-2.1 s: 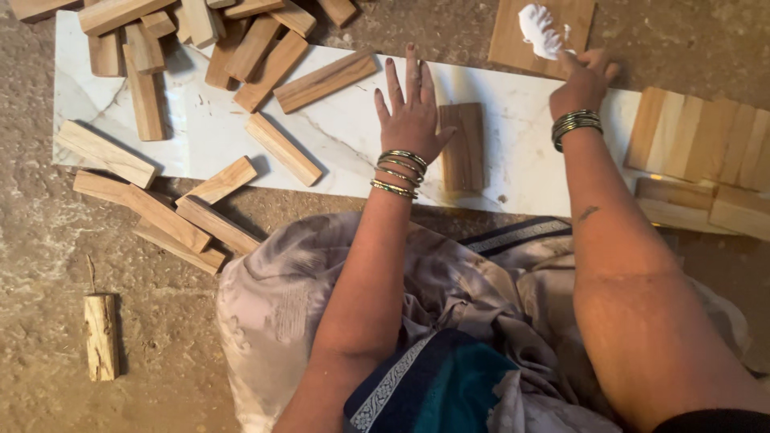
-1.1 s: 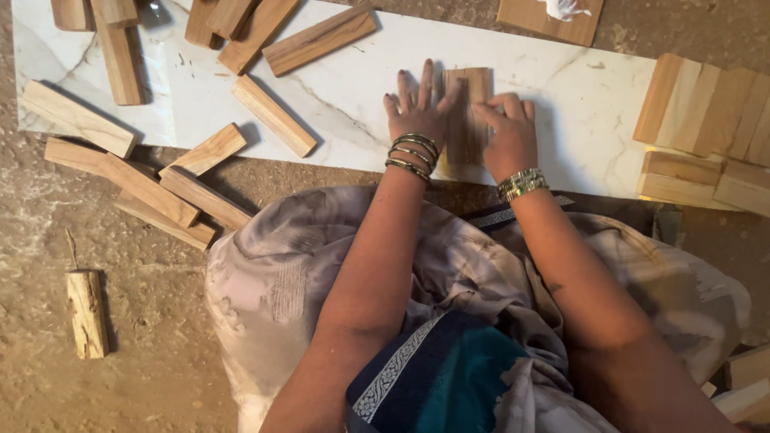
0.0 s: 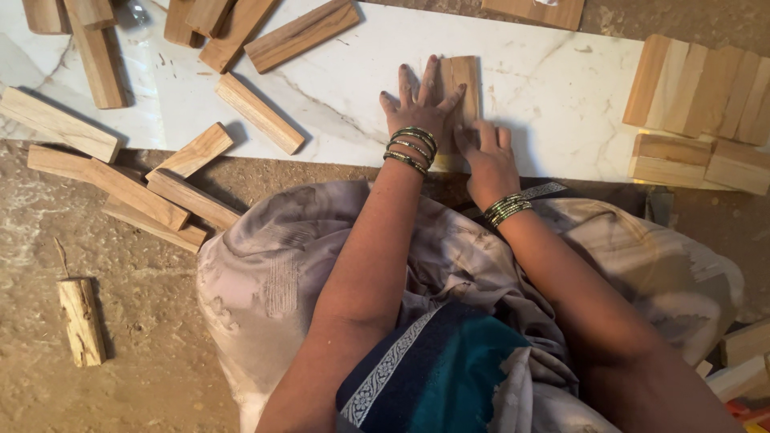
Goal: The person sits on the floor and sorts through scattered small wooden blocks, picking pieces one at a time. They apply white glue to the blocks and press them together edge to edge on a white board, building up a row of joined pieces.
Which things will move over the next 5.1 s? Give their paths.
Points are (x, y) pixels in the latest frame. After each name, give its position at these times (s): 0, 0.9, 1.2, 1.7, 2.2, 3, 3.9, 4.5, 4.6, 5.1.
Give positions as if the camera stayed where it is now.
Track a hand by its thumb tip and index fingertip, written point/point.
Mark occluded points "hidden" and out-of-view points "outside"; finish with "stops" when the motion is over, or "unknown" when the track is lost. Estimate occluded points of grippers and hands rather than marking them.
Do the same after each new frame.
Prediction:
glued wooden block panel: (458, 105) (457, 105) (457, 105) (456, 105) (456, 105) (456, 105) (458, 105) (441, 117) (440, 118) (447, 121)
left hand: (444, 123)/(464, 86) (443, 124)/(464, 84) (441, 135)/(462, 86) (448, 131)/(462, 86) (438, 125)/(462, 84) (447, 131)/(461, 85) (439, 121)/(463, 85) (380, 120)/(402, 62) (387, 137)/(402, 74) (409, 136)/(424, 88)
right hand: (482, 169)/(455, 132) (483, 165)/(454, 132) (483, 174)/(455, 154) (486, 165)/(460, 142) (476, 164)/(468, 155) (489, 162)/(467, 141) (484, 156)/(479, 136) (467, 154)/(467, 85) (460, 154)/(464, 83) (453, 150)/(467, 81)

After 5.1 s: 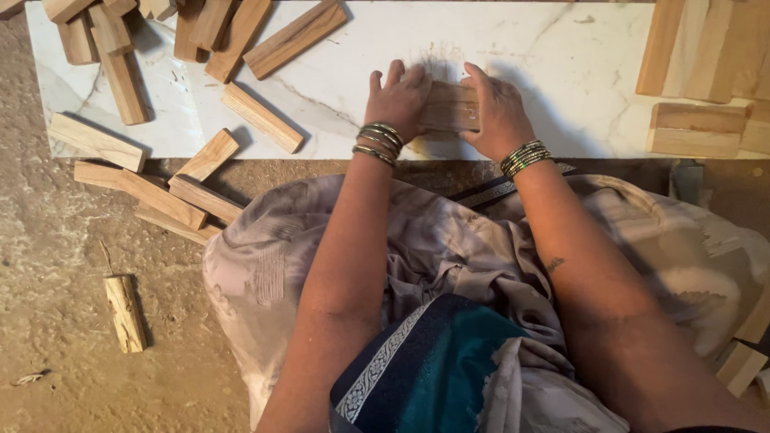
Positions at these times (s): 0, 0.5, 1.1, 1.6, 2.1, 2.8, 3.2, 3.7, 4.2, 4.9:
glued wooden block panel: (449, 107) (451, 107) (452, 106) (453, 107) (454, 107) (587, 42) (623, 31) (633, 32) (629, 38) (629, 38)
left hand: (416, 126)/(427, 77) (415, 106)/(427, 86) (419, 111)/(431, 82) (431, 116)/(435, 90) (436, 116)/(436, 91) (377, 107)/(350, 37) (391, 98)/(365, 22) (392, 99)/(364, 23) (390, 85)/(356, 10) (442, 152)/(437, 136)
right hand: (462, 137)/(468, 65) (465, 132)/(470, 85) (468, 134)/(470, 79) (458, 131)/(461, 71) (465, 128)/(459, 82) (563, 67)/(646, 8) (593, 52)/outside (599, 49)/outside (464, 125)/(491, 69) outside

